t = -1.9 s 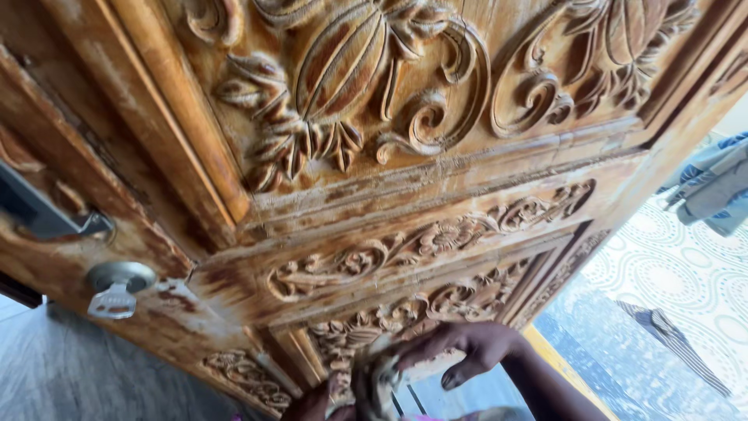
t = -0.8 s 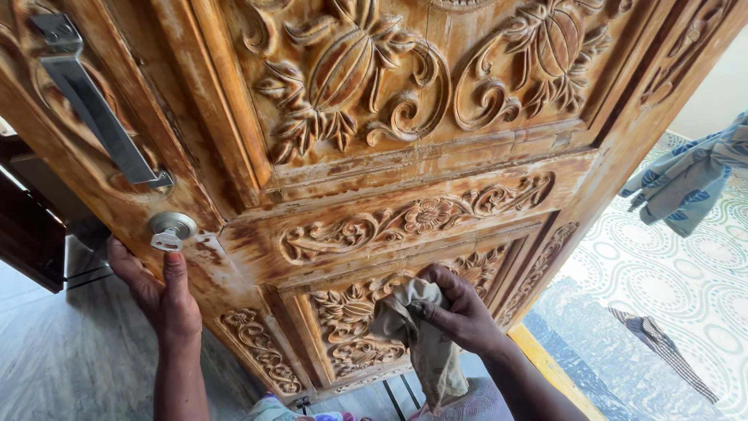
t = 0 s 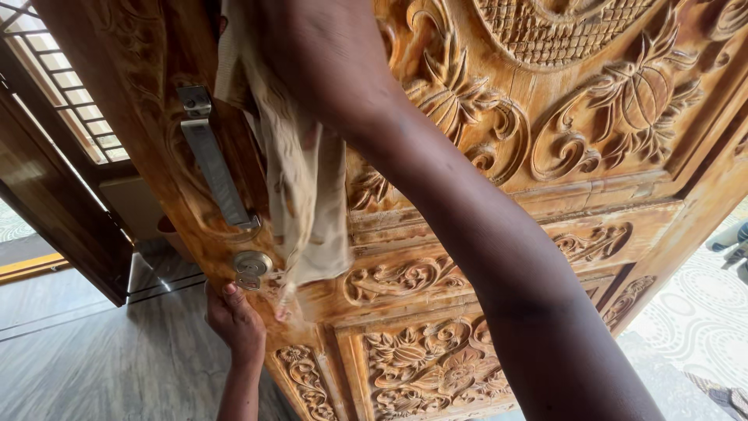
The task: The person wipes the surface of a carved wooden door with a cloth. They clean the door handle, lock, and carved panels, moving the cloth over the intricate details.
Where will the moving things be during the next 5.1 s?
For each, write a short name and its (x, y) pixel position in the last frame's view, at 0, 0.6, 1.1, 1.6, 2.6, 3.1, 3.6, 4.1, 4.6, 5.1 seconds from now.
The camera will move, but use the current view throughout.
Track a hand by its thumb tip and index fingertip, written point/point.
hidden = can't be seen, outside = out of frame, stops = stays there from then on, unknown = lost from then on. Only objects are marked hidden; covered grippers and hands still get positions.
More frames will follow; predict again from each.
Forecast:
beige cleaning cloth: (292, 164) (291, 260) (309, 230) (334, 262) (592, 259) (358, 285) (244, 157) (305, 232) (365, 121) (482, 109)
left hand: (227, 282)/(225, 266) (223, 282)/(221, 269) (220, 282)/(220, 270) (218, 281)/(220, 267) (215, 276)/(217, 269) (334, 349)/(272, 337) (207, 216)/(197, 186) (341, 265)/(307, 224) (388, 188)/(355, 127) (436, 152)/(456, 120)
right hand: (250, 60)/outside (325, 291)/(290, 275) (260, 109)/(230, 60) (353, 312)/(325, 273) (562, 234)/(556, 231) (374, 264)/(381, 246) (316, 199)/(265, 167) (342, 255)/(318, 231) (394, 164)/(382, 146) (506, 146)/(510, 127)

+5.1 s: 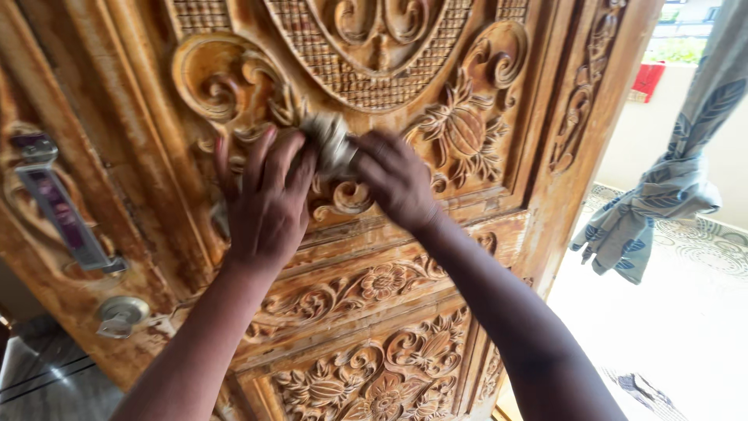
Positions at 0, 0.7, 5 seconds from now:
beige cleaning cloth: (327, 146) (410, 188) outside
left hand: (299, 184)/(309, 156) (380, 200)/(391, 185) outside/(295, 413)
right hand: (352, 174)/(349, 159) (422, 206)/(422, 185) (467, 386)/(456, 388)

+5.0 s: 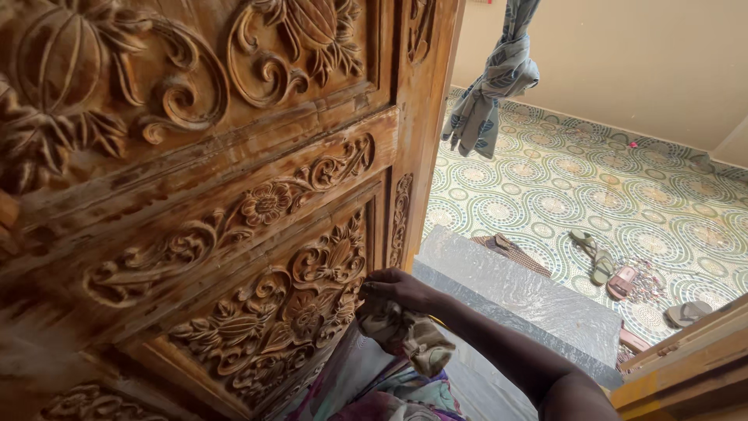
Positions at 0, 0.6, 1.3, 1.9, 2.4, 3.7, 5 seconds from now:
beige cleaning cloth: (403, 331) (259, 318) (305, 263) (156, 382) outside (118, 243) (382, 5)
left hand: (237, 405)/(197, 367) (242, 330)/(195, 307) (245, 297)/(243, 304) (91, 396)/(97, 378) outside (117, 237)/(98, 213) (116, 239)/(105, 218)
right hand: (366, 284)/(358, 289) (250, 261)/(241, 266) (315, 229)/(301, 226) (199, 292)/(179, 290) outside (137, 279)/(102, 222) outside

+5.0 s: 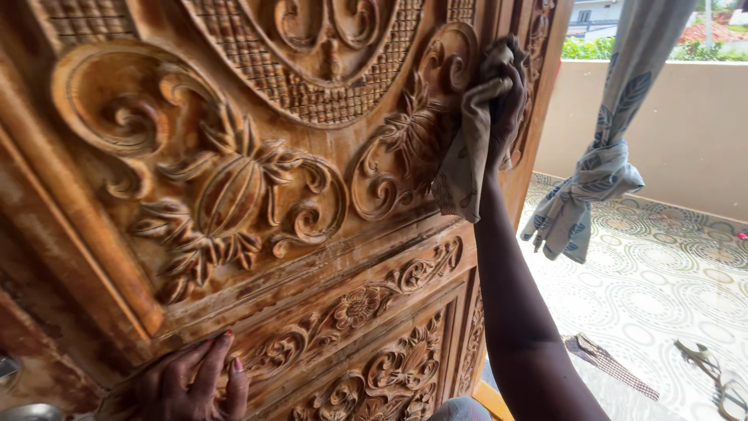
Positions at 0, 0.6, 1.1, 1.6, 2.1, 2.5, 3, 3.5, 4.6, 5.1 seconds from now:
beige cleaning cloth: (472, 134) (151, 312) outside outside (289, 370) (330, 369) (468, 283) (401, 324) outside (310, 313)
left hand: (233, 357)/(228, 337) (193, 398)/(157, 394) outside outside (291, 411)/(286, 377) (349, 385)/(344, 360) (461, 307)/(470, 283) (397, 350)/(402, 329) outside (316, 353)/(322, 323)
right hand: (501, 91)/(509, 69) (177, 365)/(144, 355) outside outside (325, 386)/(311, 382) (349, 384)/(344, 376) (470, 297)/(471, 290) (388, 346)/(404, 326) outside (334, 331)/(326, 321)

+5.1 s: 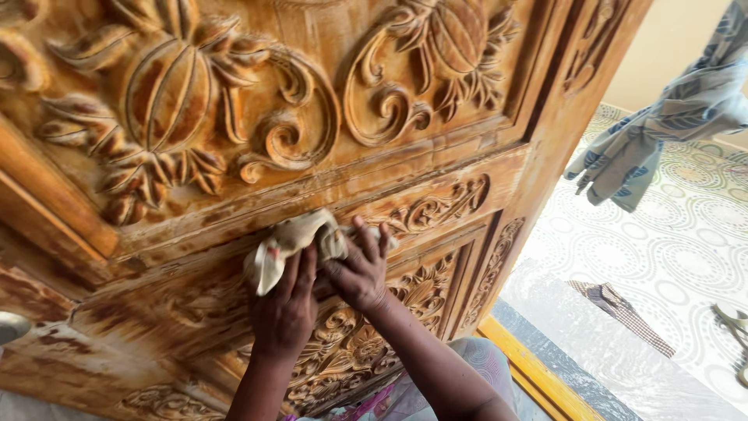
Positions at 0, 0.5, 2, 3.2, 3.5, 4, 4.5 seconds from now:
beige cleaning cloth: (298, 240) (397, 230) (376, 129) outside outside outside outside
left hand: (302, 281)/(308, 253) (392, 275)/(403, 246) (259, 264)/(250, 232) (240, 273)/(236, 241) (160, 298)/(44, 341) outside outside
right hand: (323, 262)/(316, 251) (399, 262)/(417, 227) (383, 133)/(395, 119) outside outside outside outside

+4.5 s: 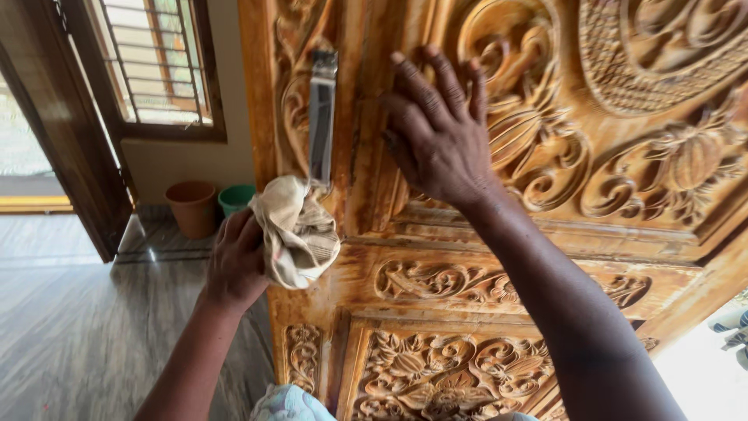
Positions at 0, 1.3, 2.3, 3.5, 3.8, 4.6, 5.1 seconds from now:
beige cleaning cloth: (294, 232) (348, 328) (310, 350) (345, 255) (444, 255) (439, 260) (439, 272)
left hand: (292, 233)/(287, 206) (340, 361)/(331, 345) (306, 370)/(302, 359) (350, 283)/(334, 268) (448, 292)/(445, 263) (429, 292)/(427, 274) (421, 287)/(421, 260)
right hand: (386, 133)/(385, 94) (356, 354)/(341, 347) (326, 373)/(307, 360) (347, 293)/(347, 262) (443, 268)/(455, 259) (440, 263)/(450, 259) (440, 286)/(443, 280)

